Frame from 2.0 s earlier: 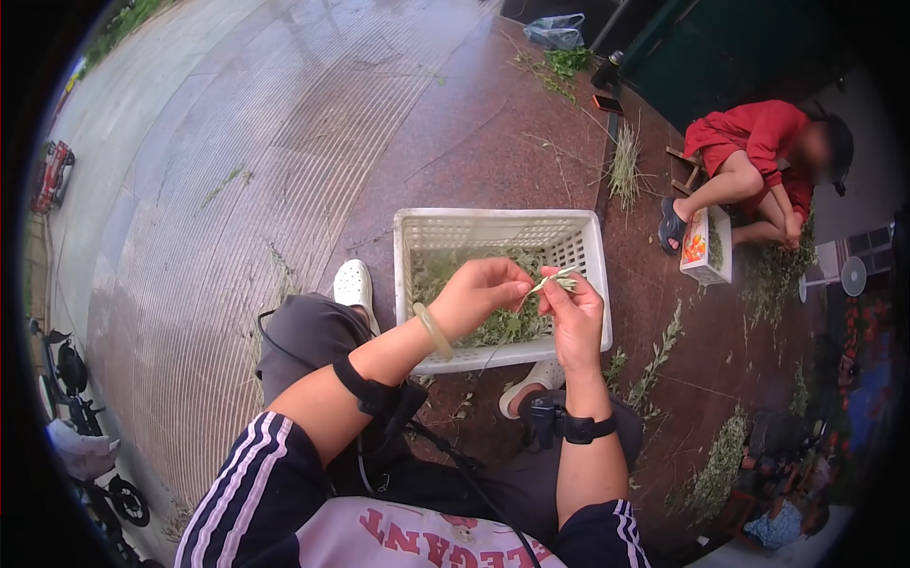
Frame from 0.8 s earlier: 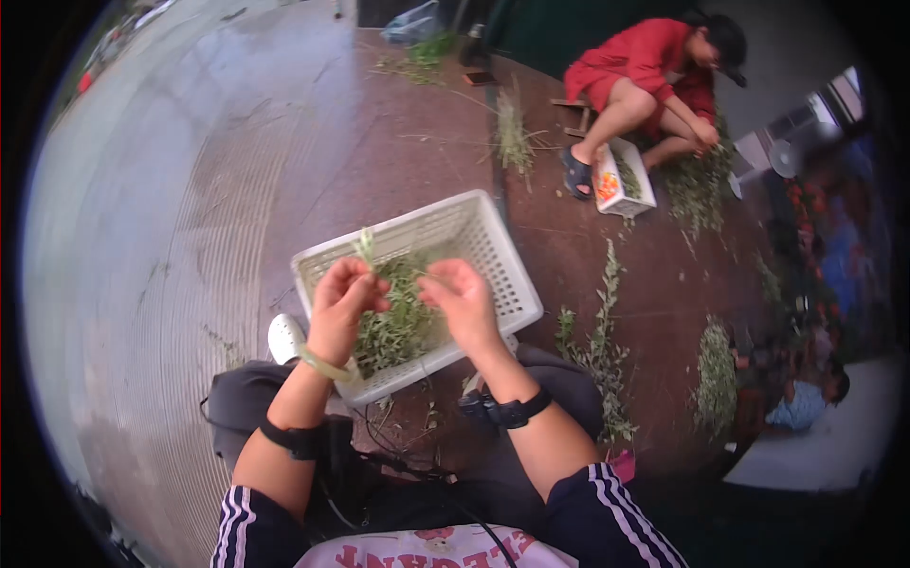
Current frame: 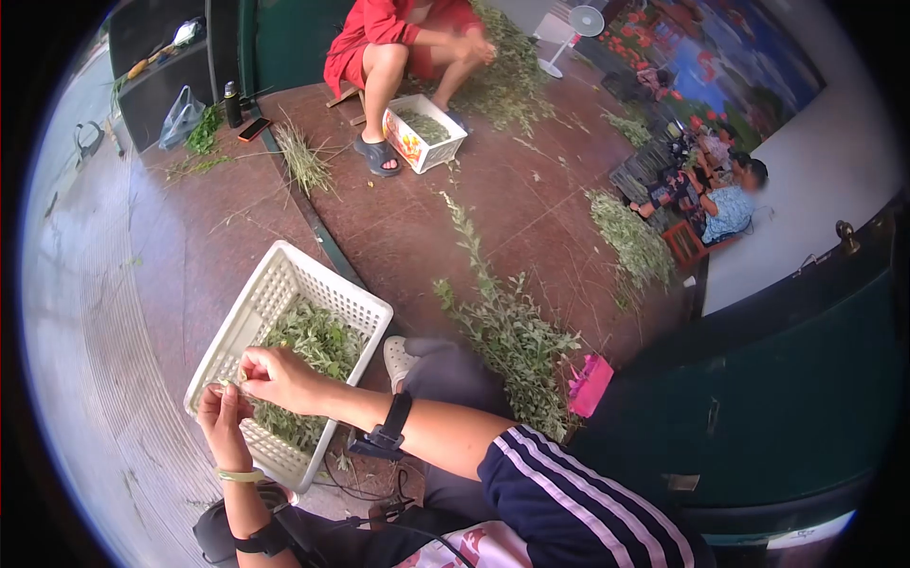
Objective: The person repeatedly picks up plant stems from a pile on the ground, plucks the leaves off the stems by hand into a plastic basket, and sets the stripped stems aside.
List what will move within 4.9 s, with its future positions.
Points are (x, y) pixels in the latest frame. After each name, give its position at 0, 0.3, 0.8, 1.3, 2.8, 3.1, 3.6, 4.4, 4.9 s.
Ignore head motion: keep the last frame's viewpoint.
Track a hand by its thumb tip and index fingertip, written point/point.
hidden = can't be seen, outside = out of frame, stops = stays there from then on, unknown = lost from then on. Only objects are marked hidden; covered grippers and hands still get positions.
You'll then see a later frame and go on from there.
thin green plant stem: (237, 386) (236, 389) (230, 390) (239, 378) (227, 389) (238, 366) (249, 388) (243, 398) (247, 408)
left hand: (227, 387)/(230, 395) (229, 390)/(229, 400) (219, 390)/(225, 398) (181, 397)/(180, 392) (226, 395)/(228, 404) (183, 393)/(187, 401) (218, 395)/(222, 381) (204, 392)/(207, 400) (215, 392)/(224, 392)
right hand: (245, 387)/(249, 376) (244, 388)/(249, 386) (238, 389)/(238, 386) (242, 378)/(245, 377) (231, 388)/(233, 385) (239, 371)/(240, 367) (239, 385)/(242, 376) (237, 394)/(233, 375) (238, 400)/(238, 398)

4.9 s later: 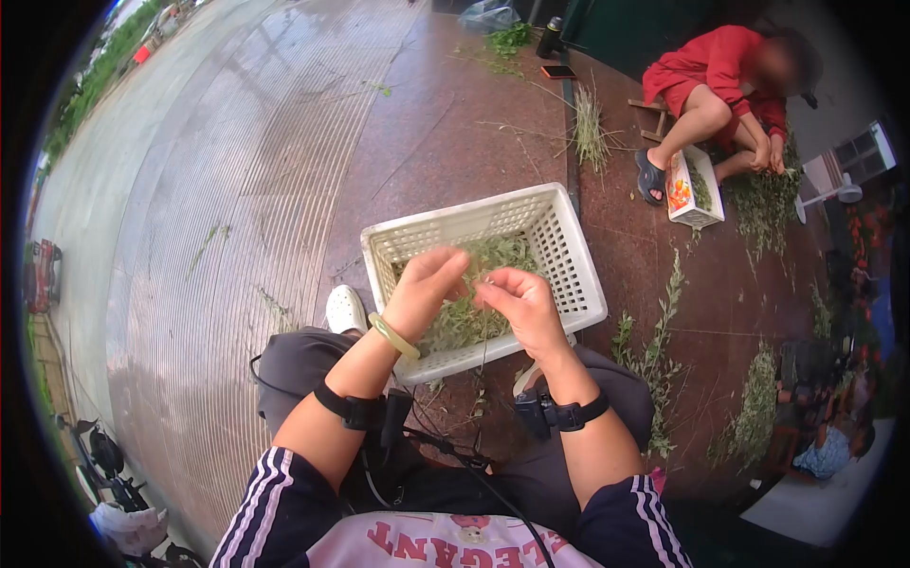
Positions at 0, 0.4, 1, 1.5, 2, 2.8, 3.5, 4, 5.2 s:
thin green plant stem: (482, 301) (484, 303) (503, 307) (582, 296) (672, 36) hidden hidden hidden hidden
branched stem with pale leaves: hidden hidden hidden hidden hidden hidden (613, 419) (615, 455) (659, 456)
left hand: (469, 265)/(469, 269) (471, 271)/(470, 273) (468, 273)/(475, 259) (478, 336)/(485, 338) (293, 287)/(306, 292) (257, 433)/(253, 430) (234, 453)/(230, 453) (234, 424)/(232, 425) (237, 385)/(238, 390)
right hand: (482, 288)/(478, 286) (485, 284)/(481, 286) (509, 272)/(505, 274) (697, 265)/(693, 262) (750, 365)/(743, 351) (599, 477)/(595, 479) (600, 423)/(596, 433) (606, 459)/(603, 464) (654, 456)/(657, 449)

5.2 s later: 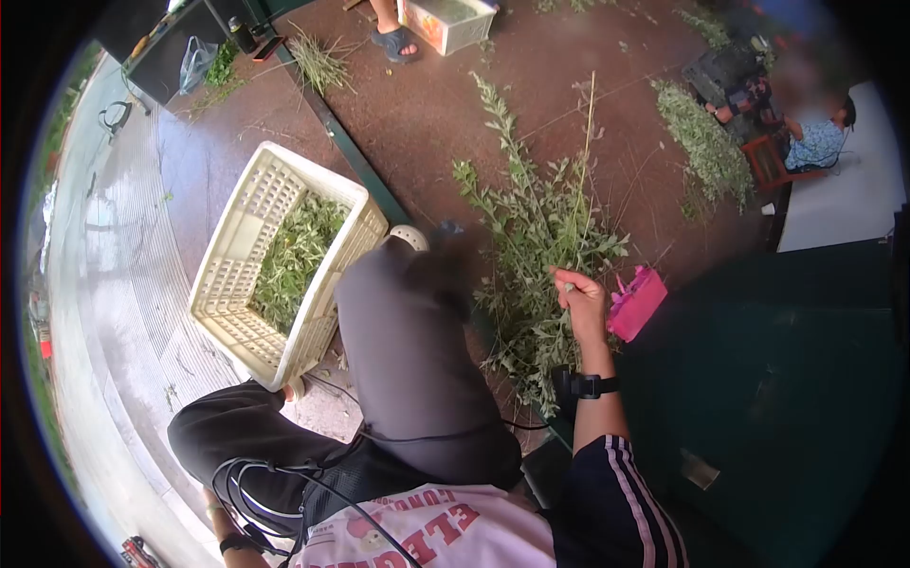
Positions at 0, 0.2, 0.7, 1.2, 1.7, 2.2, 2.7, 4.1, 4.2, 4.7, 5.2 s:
branched stem with pale leaves: (564, 277) (583, 236) (206, 360) (138, 436) (136, 486) (122, 431) (118, 376) (171, 183) (174, 189) (157, 237) (172, 241)
long stem with small sparse leaves: (583, 185) (598, 123) (272, 409) (262, 473) (267, 514) (221, 475) (192, 529) (211, 527) stops
left hand: (221, 485)/(226, 487) (180, 453)/(182, 451) outside/(195, 519) outside/(236, 531) (125, 434)/(92, 412) (186, 535)/(208, 545) (197, 559)/(191, 548) (107, 252)/(103, 233) (77, 227)/(77, 212) (136, 329)/(150, 307) (178, 302)/(186, 304)
right hand: (558, 282)/(554, 272) (584, 250)/(574, 234) (230, 377)/(229, 379) (168, 464)/(174, 468) (161, 505)/(164, 509) (129, 437)/(129, 439) (125, 376)/(116, 378) (166, 184)/(172, 184) (172, 188)/(175, 187) (153, 221)/(161, 232) (162, 237)/(174, 245)

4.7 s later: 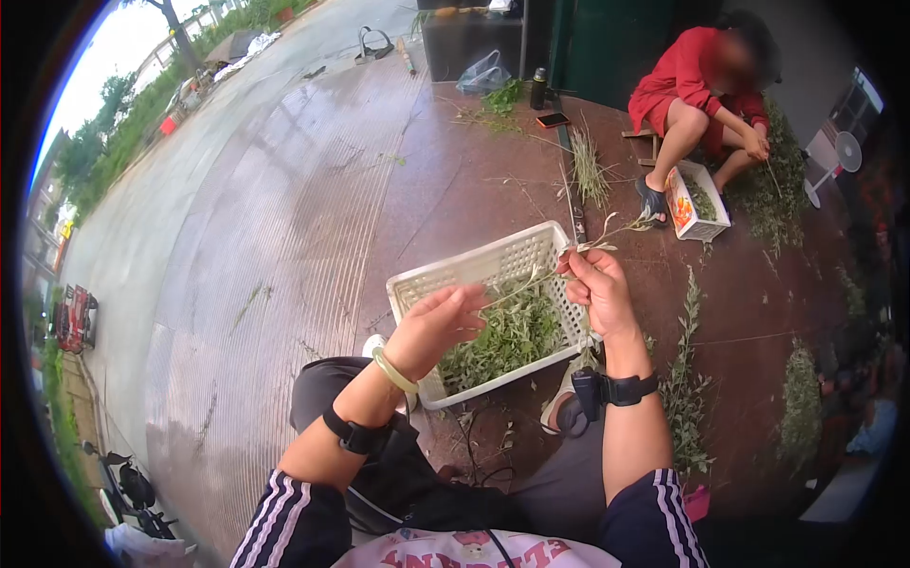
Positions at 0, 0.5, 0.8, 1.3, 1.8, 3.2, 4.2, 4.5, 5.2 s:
branched stem with pale leaves: (563, 261) (529, 258) (550, 243) (520, 257) (521, 256) (511, 260) (556, 237) (499, 270) (558, 237)
left hand: (463, 292)/(482, 286) (481, 298)/(482, 303) (467, 295)/(466, 297) (489, 280)/(485, 287) (490, 282)/(500, 262) (480, 269)/(484, 269) (486, 293)/(480, 294) (493, 283)/(495, 274) (493, 296)/(489, 297)
right hand: (577, 252)/(568, 262) (532, 250)/(530, 262) (553, 236)/(549, 243) (521, 250)/(519, 259) (527, 249)/(522, 255) (511, 261)/(508, 270) (550, 236)/(548, 244) (495, 272)/(496, 281) (556, 232)/(557, 246)

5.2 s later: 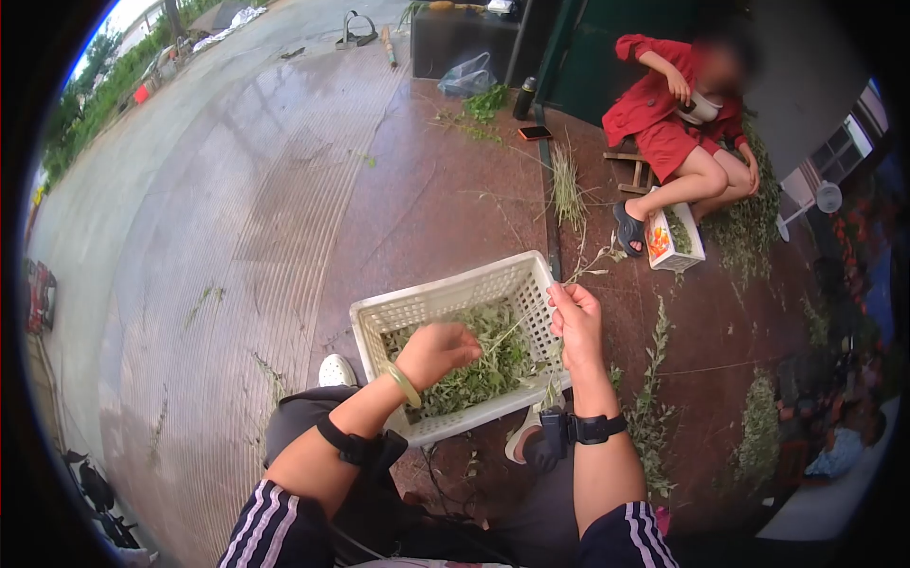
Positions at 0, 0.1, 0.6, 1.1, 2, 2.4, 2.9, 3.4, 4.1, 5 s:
branched stem with pale leaves: (555, 291) (535, 298) (467, 338) (469, 335) (478, 324) (470, 357) (485, 323) (478, 350) (486, 328) (488, 322)
left hand: (476, 350)/(471, 349) (475, 344)/(469, 343) (471, 331)/(471, 332) (448, 302)/(447, 308) (470, 321)/(471, 328) (436, 289)/(437, 296) (477, 334)/(473, 334) (465, 316)/(462, 317) (481, 334)/(474, 336) (476, 334)/(471, 334)
right hand: (552, 286)/(553, 301) (534, 295)/(535, 309) (464, 352)/(471, 353) (472, 347)/(478, 345) (481, 334)/(480, 332) (475, 358)/(477, 352) (489, 325)/(489, 324) (481, 351)/(486, 346) (490, 329)/(491, 331) (495, 321)/(495, 329)

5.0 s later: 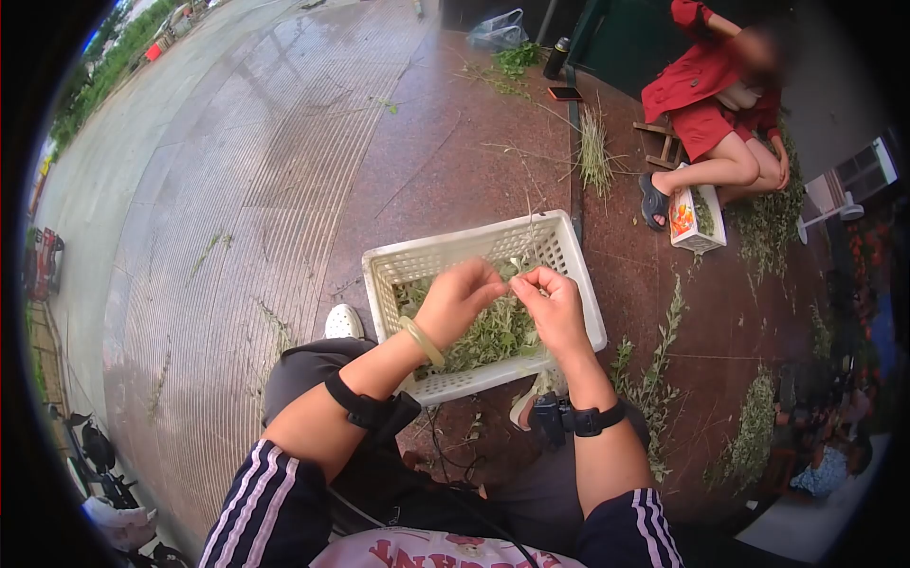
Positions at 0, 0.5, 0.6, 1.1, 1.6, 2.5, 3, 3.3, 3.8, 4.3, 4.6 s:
branched stem with pale leaves: (513, 280) (514, 279) (509, 285) (509, 283) (544, 271) (549, 270) (545, 274) (571, 259) (624, 266) (550, 291) (544, 278)
left hand: (500, 292)/(493, 291) (499, 284)/(497, 280) (500, 282)/(496, 280) (493, 284)/(489, 284) (490, 284)/(488, 286) (505, 301)/(496, 296) (510, 302)/(511, 260) (504, 289)/(510, 290) (475, 291)/(477, 285) (156, 342)/(142, 318) (183, 415)/(173, 410)
right hand: (521, 279)/(520, 288) (517, 285)/(518, 284) (504, 293)/(506, 291) (505, 287)/(511, 282) (543, 268)/(542, 267) (550, 263)/(549, 267) (552, 263)/(548, 266) (588, 250)/(583, 255) (632, 237)/(624, 246) (537, 293)/(549, 261) (545, 284)/(536, 264)

